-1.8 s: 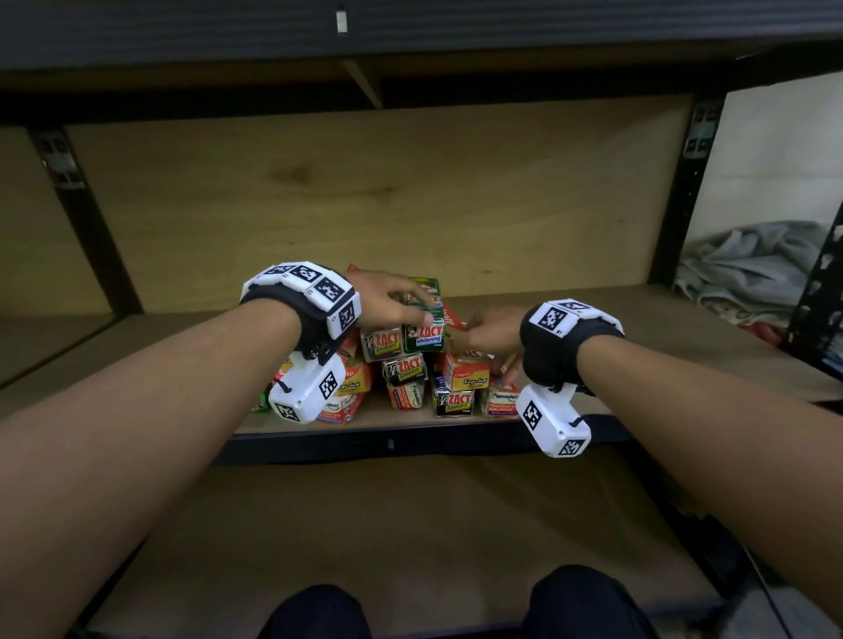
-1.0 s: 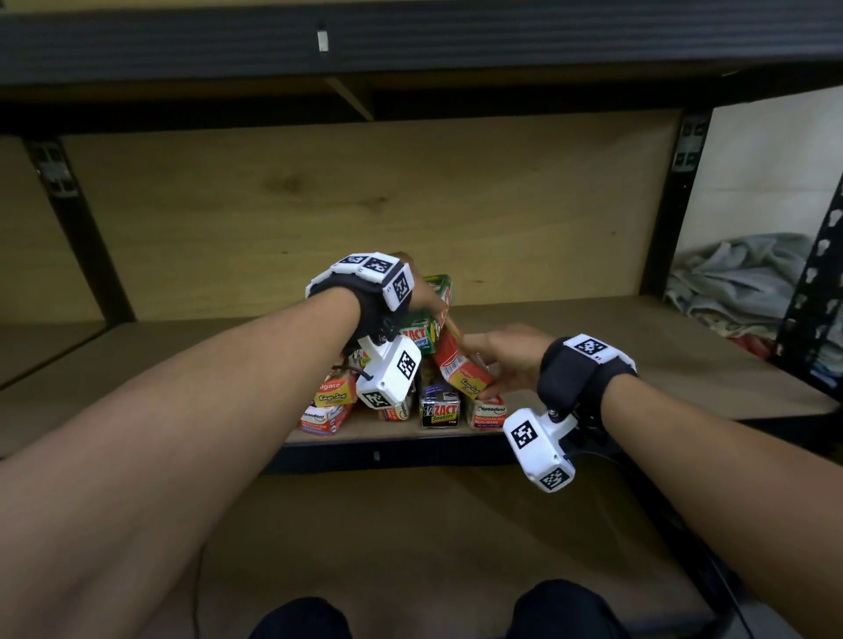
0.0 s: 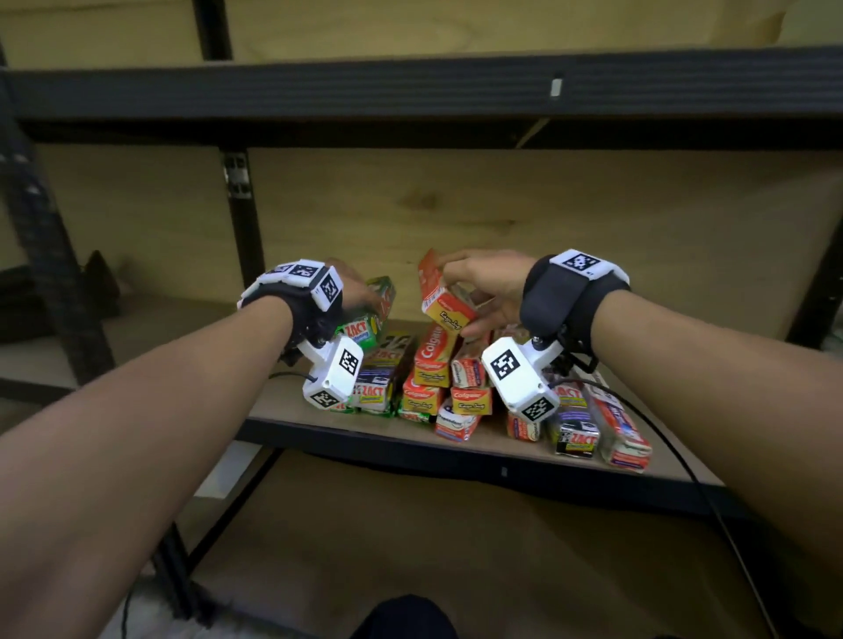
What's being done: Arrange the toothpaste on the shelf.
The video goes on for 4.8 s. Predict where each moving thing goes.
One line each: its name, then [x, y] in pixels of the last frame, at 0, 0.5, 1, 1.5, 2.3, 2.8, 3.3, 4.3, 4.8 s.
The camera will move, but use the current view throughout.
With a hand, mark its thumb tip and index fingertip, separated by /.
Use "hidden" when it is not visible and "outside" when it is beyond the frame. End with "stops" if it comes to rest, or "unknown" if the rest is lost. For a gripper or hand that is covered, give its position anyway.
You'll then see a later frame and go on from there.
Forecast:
green Zact toothpaste box: [369, 316] [344, 366] [353, 360] stops
red and yellow Colgate box: [443, 296] [393, 346] [410, 336] stops
black and yellow Zact box: [573, 423] [573, 423] [573, 423] [573, 423] [573, 430] [581, 387] [685, 374] [730, 413] [776, 415]
black and yellow Zact box: [520, 362] [520, 362] [520, 362] [520, 362] [521, 366] [556, 341] [592, 316] [670, 292] [719, 290]
left hand: [395, 307]/[371, 312] [361, 342]/[353, 343] [365, 317]/[358, 333] [506, 315]/[501, 323] [541, 348]/[515, 343] [540, 348]/[532, 336] [568, 322]/[574, 324] [668, 324]/[645, 287] [720, 325]/[687, 278]
right hand: [447, 282]/[439, 282] [365, 338]/[380, 337] [416, 330]/[415, 333] [587, 346]/[577, 349] [541, 424]/[571, 411] [575, 384]/[577, 370] [712, 392]/[688, 372] [763, 388]/[731, 393] [746, 356]/[738, 339]

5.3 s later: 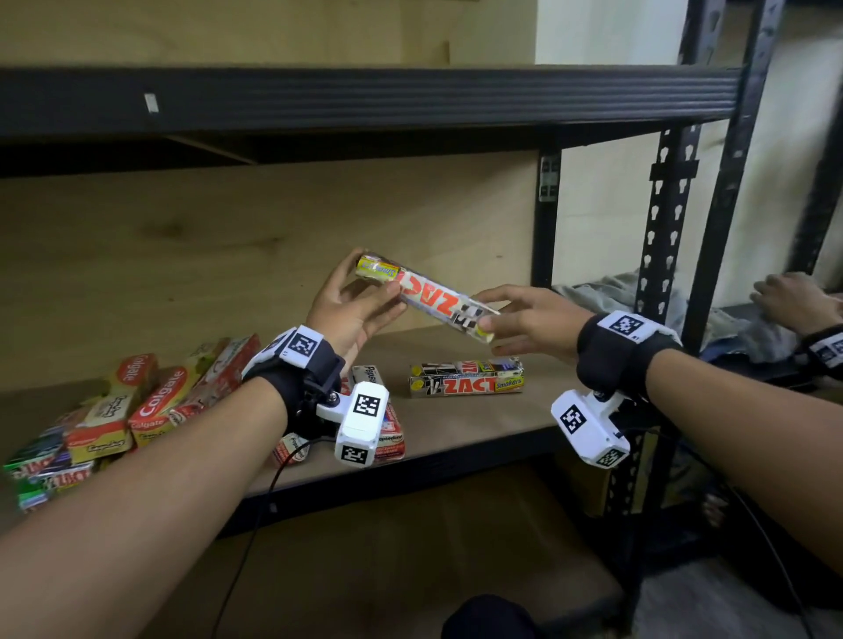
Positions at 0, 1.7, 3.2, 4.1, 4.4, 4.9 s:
black and yellow Zact box: [424, 298] [475, 401] [471, 385] stops
black and yellow Zact box: [305, 416] [305, 416] [305, 416] [326, 388] [347, 347] [415, 334]
left hand: [397, 294]/[375, 260] [415, 398]/[416, 375] [322, 379]/[319, 375] [276, 444]/[270, 429] [288, 407]/[296, 340] [369, 368]/[366, 329]
right hand: [479, 331]/[472, 309] [530, 404]/[500, 369] [454, 389]/[449, 368] [321, 381]/[328, 382] [361, 311]/[372, 309] [450, 317]/[449, 308]

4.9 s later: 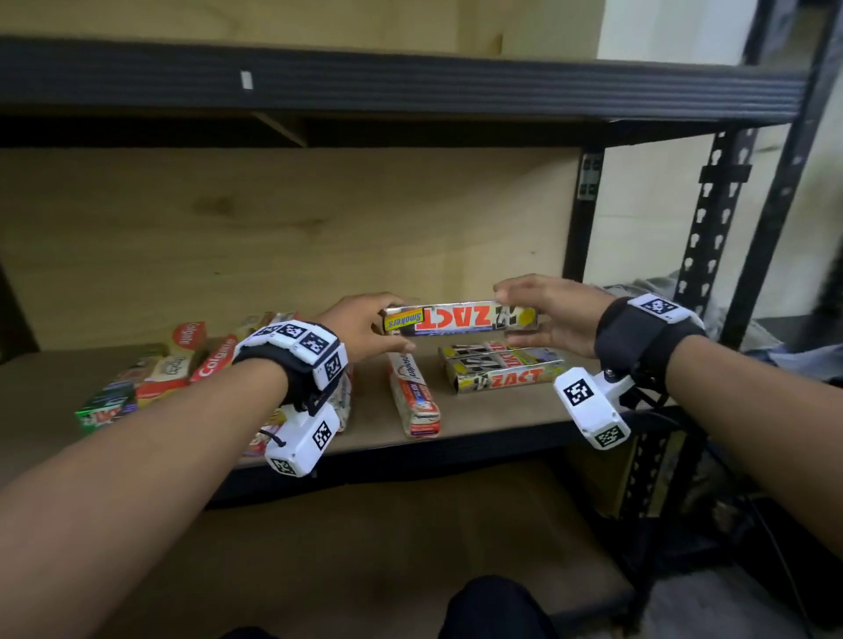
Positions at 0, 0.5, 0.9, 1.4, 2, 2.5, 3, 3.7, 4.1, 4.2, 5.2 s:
red and yellow Colgate box: [173, 365] [173, 365] [173, 365] [173, 365] [173, 365] [173, 365] [173, 365] [173, 365] [174, 383] [177, 382] [235, 314]
black and yellow Zact box: [458, 318] [516, 368] [510, 369] [524, 383] stops
black and purple Zact box: hidden [138, 429] [138, 429] [138, 429] [138, 429] [138, 429] [138, 429] [138, 429] [138, 429] [138, 429] [156, 394]
left hand: [412, 348]/[410, 311] [486, 339]/[458, 348] [480, 341]/[458, 352] [481, 413]/[472, 376] [472, 399]/[469, 365] [465, 381]/[450, 368] [349, 362]/[339, 353] [141, 380]/[129, 374] [143, 420]/[136, 397] [141, 421]/[138, 397] [183, 406]/[127, 419]
right hand: [496, 303]/[493, 296] [573, 357]/[564, 340] [556, 409]/[543, 361] [579, 381]/[556, 355] [567, 378]/[537, 357] [571, 374]/[544, 354] [500, 366]/[482, 346] [250, 339]/[251, 325] [131, 367]/[147, 355] [123, 370]/[154, 358] [238, 296]/[247, 302]

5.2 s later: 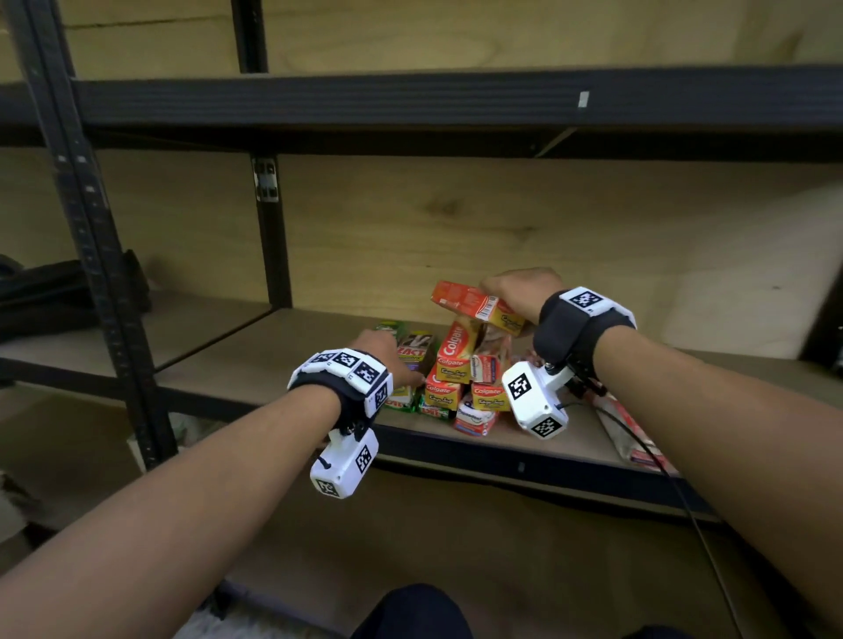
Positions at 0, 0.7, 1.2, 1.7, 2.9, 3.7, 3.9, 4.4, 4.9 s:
red and yellow Colgate box: [477, 306] [543, 359] [532, 372] stops
black and purple Zact box: [411, 361] [448, 293] [486, 260] [566, 274] [799, 393] [820, 467] [819, 466] outside [835, 459]
left hand: [429, 376]/[389, 375] [427, 311]/[427, 296] [454, 302]/[446, 279] [514, 322]/[500, 284] [716, 398]/[697, 352] [734, 472]/[750, 430] [739, 471]/[755, 433] stops
right hand: [486, 290]/[494, 297] [535, 338]/[556, 325] [512, 323]/[525, 319] [535, 288]/[536, 291] [808, 459]/[780, 398] outside/[810, 431] outside/[809, 434] [832, 424]/[805, 423] [735, 394]/[708, 375]

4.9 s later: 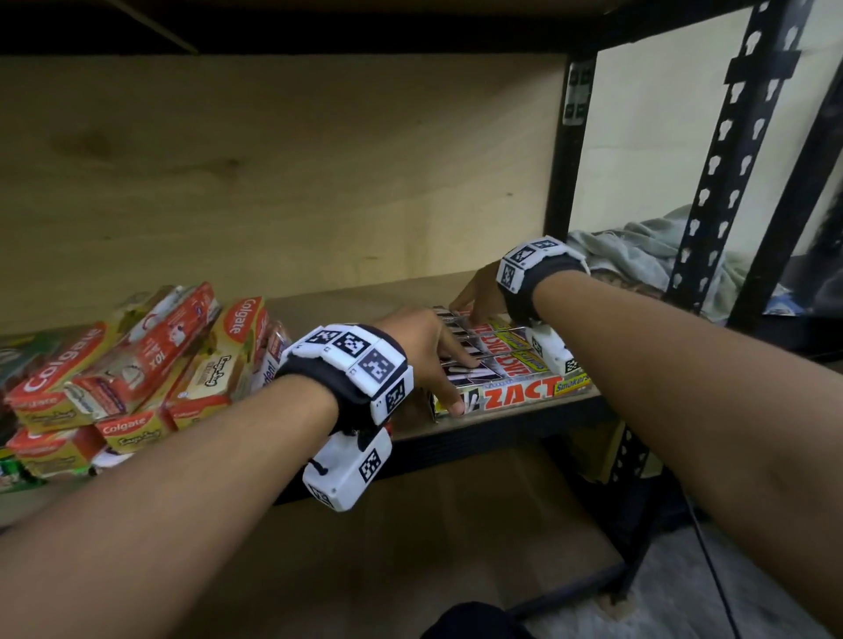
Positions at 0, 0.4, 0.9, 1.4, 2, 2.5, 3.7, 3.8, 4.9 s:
green Zact toothpaste box: [20, 362] [20, 362] [20, 362] hidden hidden hidden outside outside outside
red and yellow Colgate box: [219, 364] [219, 364] [219, 364] [219, 364] [215, 377] [220, 372] outside outside outside
black and purple Zact box: [514, 389] [516, 390] [480, 419] stops
red and white Pepsodent box: [270, 357] [270, 357] [270, 357] [270, 357] [270, 357] [270, 357] hidden hidden [259, 394]
left hand: [465, 408]/[476, 363] [465, 410]/[449, 355] [380, 333]/[363, 330] [194, 369]/[182, 360] [142, 372]/[151, 315] [96, 362]/[103, 324] outside outside [259, 409]/[257, 369]
right hand: [475, 316]/[456, 301] [480, 326]/[456, 314] [510, 324]/[479, 326] [372, 345]/[359, 336] [133, 368]/[206, 362] [166, 362]/[208, 356] unknown

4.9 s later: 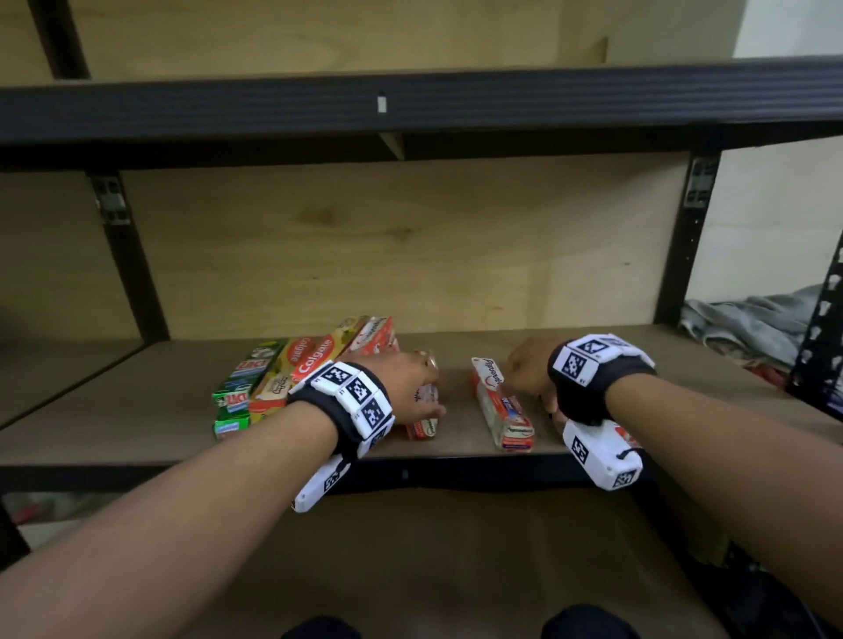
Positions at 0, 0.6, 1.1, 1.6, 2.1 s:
red and white Pepsodent box: [501, 403] [504, 402] [514, 332] [478, 352] [482, 374]
red and white Pepsodent box: [424, 402] [425, 390] [472, 417] stops
left hand: [446, 407]/[437, 380] [438, 405]/[425, 387] [432, 405]/[479, 398] [442, 425]/[458, 397] [430, 410]/[444, 388]
right hand: [490, 385]/[525, 390] [496, 402]/[501, 385] [528, 342]/[508, 304] [515, 336]/[482, 330] [503, 367]/[475, 362]

